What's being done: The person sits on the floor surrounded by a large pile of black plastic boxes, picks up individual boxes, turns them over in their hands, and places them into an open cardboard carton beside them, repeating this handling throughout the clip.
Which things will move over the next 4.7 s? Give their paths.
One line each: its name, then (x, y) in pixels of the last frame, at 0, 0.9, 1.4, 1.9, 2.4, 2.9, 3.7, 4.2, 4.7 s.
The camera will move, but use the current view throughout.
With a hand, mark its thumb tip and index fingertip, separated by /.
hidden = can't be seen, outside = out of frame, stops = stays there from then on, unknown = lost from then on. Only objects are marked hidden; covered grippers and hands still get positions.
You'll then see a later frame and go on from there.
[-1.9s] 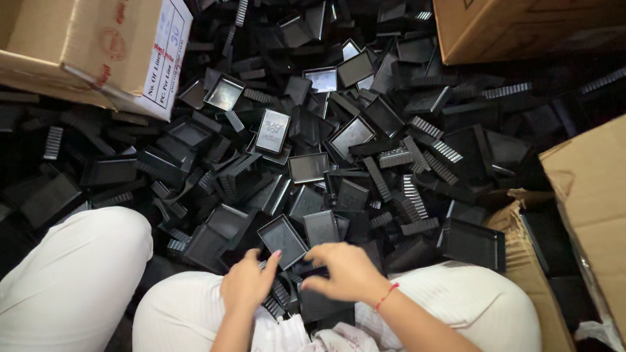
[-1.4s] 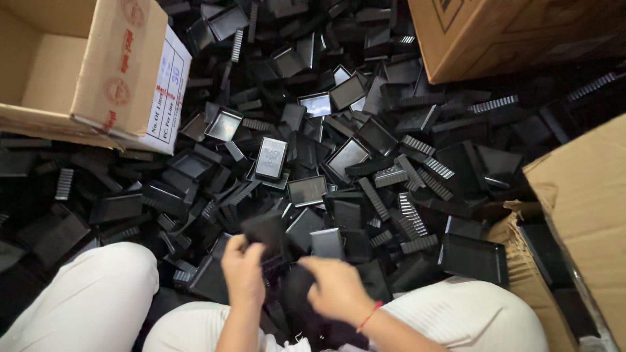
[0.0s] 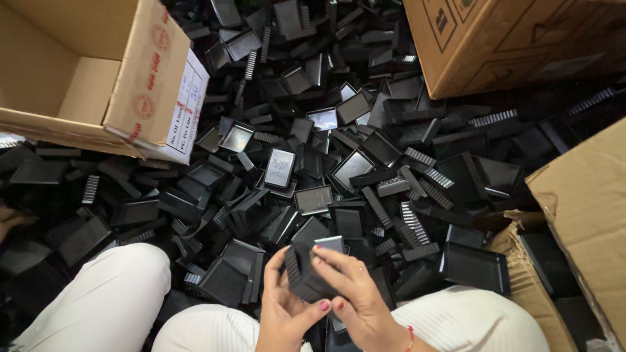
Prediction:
black plastic box lid: hidden (335, 310) (327, 295) (361, 244) (348, 254) (339, 261) (325, 283) (303, 312) hidden
black plastic box tray: hidden hidden hidden (262, 263) (261, 274) (323, 263) (316, 286) (303, 322) hidden
left hand: (323, 303)/(291, 249) (236, 274)/(250, 261) (317, 305)/(295, 275) (268, 276)/(250, 252) (248, 275)/(239, 263) (326, 277)/(326, 250) (313, 281)/(307, 253) (300, 302)/(290, 295) (244, 270)/(243, 264)
right hand: (330, 305)/(317, 261) outside (333, 330)/(321, 272) (367, 252)/(360, 227) (365, 247)/(344, 244) (342, 282)/(346, 246) (344, 293)/(328, 263) (318, 334)/(308, 314) outside

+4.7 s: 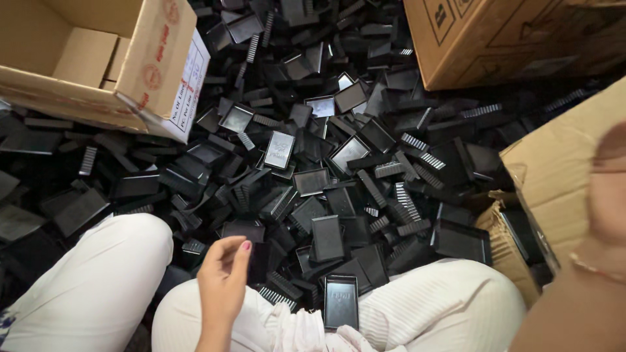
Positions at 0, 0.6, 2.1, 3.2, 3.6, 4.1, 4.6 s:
black plastic box tray: (243, 232) (245, 236) (333, 275) (308, 296) hidden hidden hidden
black plastic box lid: (327, 238) (322, 239) (350, 251) (318, 293) hidden hidden hidden
left hand: (247, 242)/(245, 238) (249, 250)/(220, 227) (345, 286)/(322, 238) (311, 275)/(292, 266) (268, 247)/(275, 243) (280, 254)/(277, 253) (288, 259)/(296, 242)
right hand: outside/(607, 109) (314, 256)/(329, 214) (358, 269)/(347, 234) (329, 317)/(333, 297) outside (361, 224)/(362, 213) (305, 286)/(303, 282)

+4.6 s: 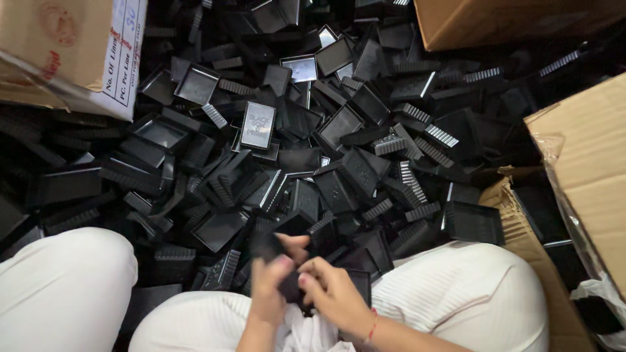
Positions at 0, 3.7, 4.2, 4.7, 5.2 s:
black plastic box tray: hidden hidden (288, 260) (281, 264) (302, 254)
left hand: (282, 256)/(287, 233) (264, 246)/(269, 235) (278, 238)/(280, 236) (284, 241)/(277, 237) (295, 249)/(288, 226)

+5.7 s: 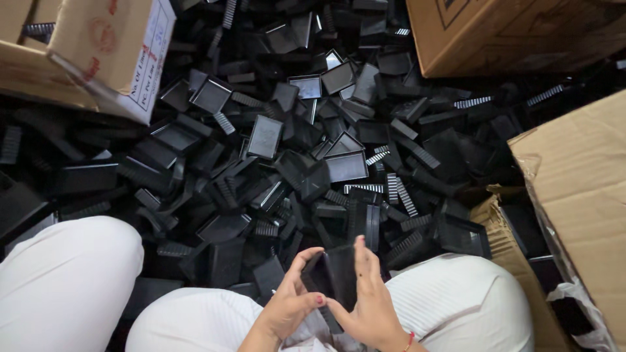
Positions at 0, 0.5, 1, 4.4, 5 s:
black plastic box tray: (315, 276) (312, 259) (313, 266) hidden hidden
black plastic box lid: (341, 276) (329, 264) (328, 267) hidden hidden
left hand: (323, 298)/(321, 250) (329, 285)/(318, 238) (325, 278)/(313, 237) (241, 250)/(283, 246) (260, 247)/(291, 248)
right hand: (331, 294)/(356, 237) (334, 286)/(325, 252) (336, 277)/(329, 248) outside/(316, 336) (413, 168)/(429, 162)

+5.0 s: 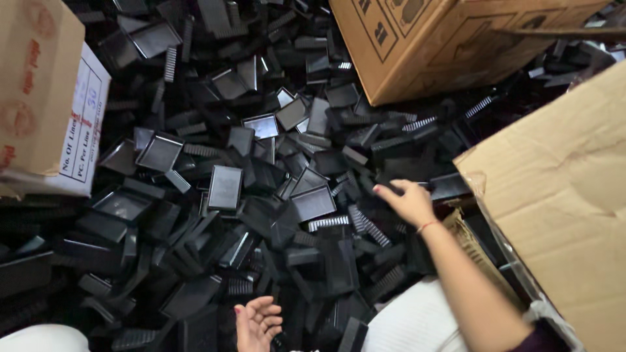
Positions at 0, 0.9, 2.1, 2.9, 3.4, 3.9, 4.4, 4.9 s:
black plastic box lid: hidden (394, 210) (327, 294) (310, 328) outside hidden hidden hidden
black plastic box tray: (313, 203) (313, 203) (311, 349) (302, 340) outside hidden hidden hidden
black plastic box tray: hidden hidden hidden hidden hidden hidden (287, 287) (304, 293)
left hand: (238, 302)/(271, 295) (311, 225)/(291, 218) (297, 331)/(282, 275) (285, 316)/(285, 299) (224, 285)/(279, 280) (282, 289)/(281, 285) (284, 287)/(279, 271) (272, 287)/(280, 250)
right hand: (378, 190)/(392, 182) (412, 218)/(384, 198) (334, 324)/(323, 284) outside/(316, 327) (607, 195)/(571, 173) (346, 236)/(365, 206) (319, 277)/(312, 261) (344, 270)/(344, 257)

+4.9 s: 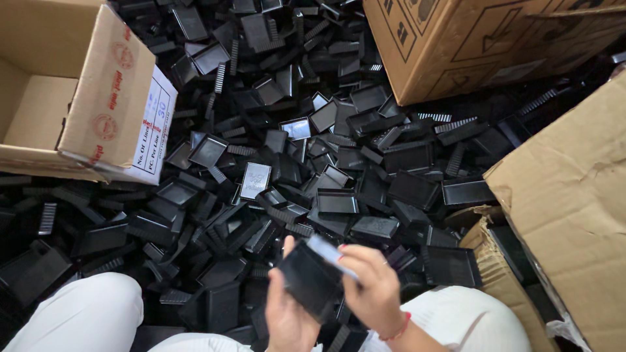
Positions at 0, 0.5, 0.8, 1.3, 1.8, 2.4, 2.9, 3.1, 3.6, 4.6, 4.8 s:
black plastic box tray: (308, 282) (319, 288) (310, 286) (295, 286) (305, 319) hidden hidden hidden hidden hidden hidden
black plastic box lid: (333, 256) (331, 257) (320, 271) (305, 283) (308, 307) hidden hidden hidden hidden hidden hidden
black plastic box half: hidden hidden hidden hidden hidden hidden (289, 289) (273, 296) (291, 295) (307, 305) (306, 309)
left hand: (278, 272)/(292, 240) (307, 267)/(280, 244) (304, 278)/(266, 241) (310, 291)/(270, 260) (255, 275)/(280, 277) (258, 278)/(278, 271) (280, 294)/(284, 274) (254, 287)/(291, 281) (263, 290)/(286, 277) (285, 300)/(288, 287) (284, 298)/(291, 288)
right hand: (345, 265)/(343, 251) (333, 271)/(329, 243) (329, 286)/(317, 257) (324, 302)/(307, 272) (325, 337)/(322, 307) (391, 205)/(389, 195) (302, 310)/(306, 298) (278, 295)/(277, 274) (340, 215)/(337, 210) (331, 197)/(315, 173) (338, 200)/(321, 185)

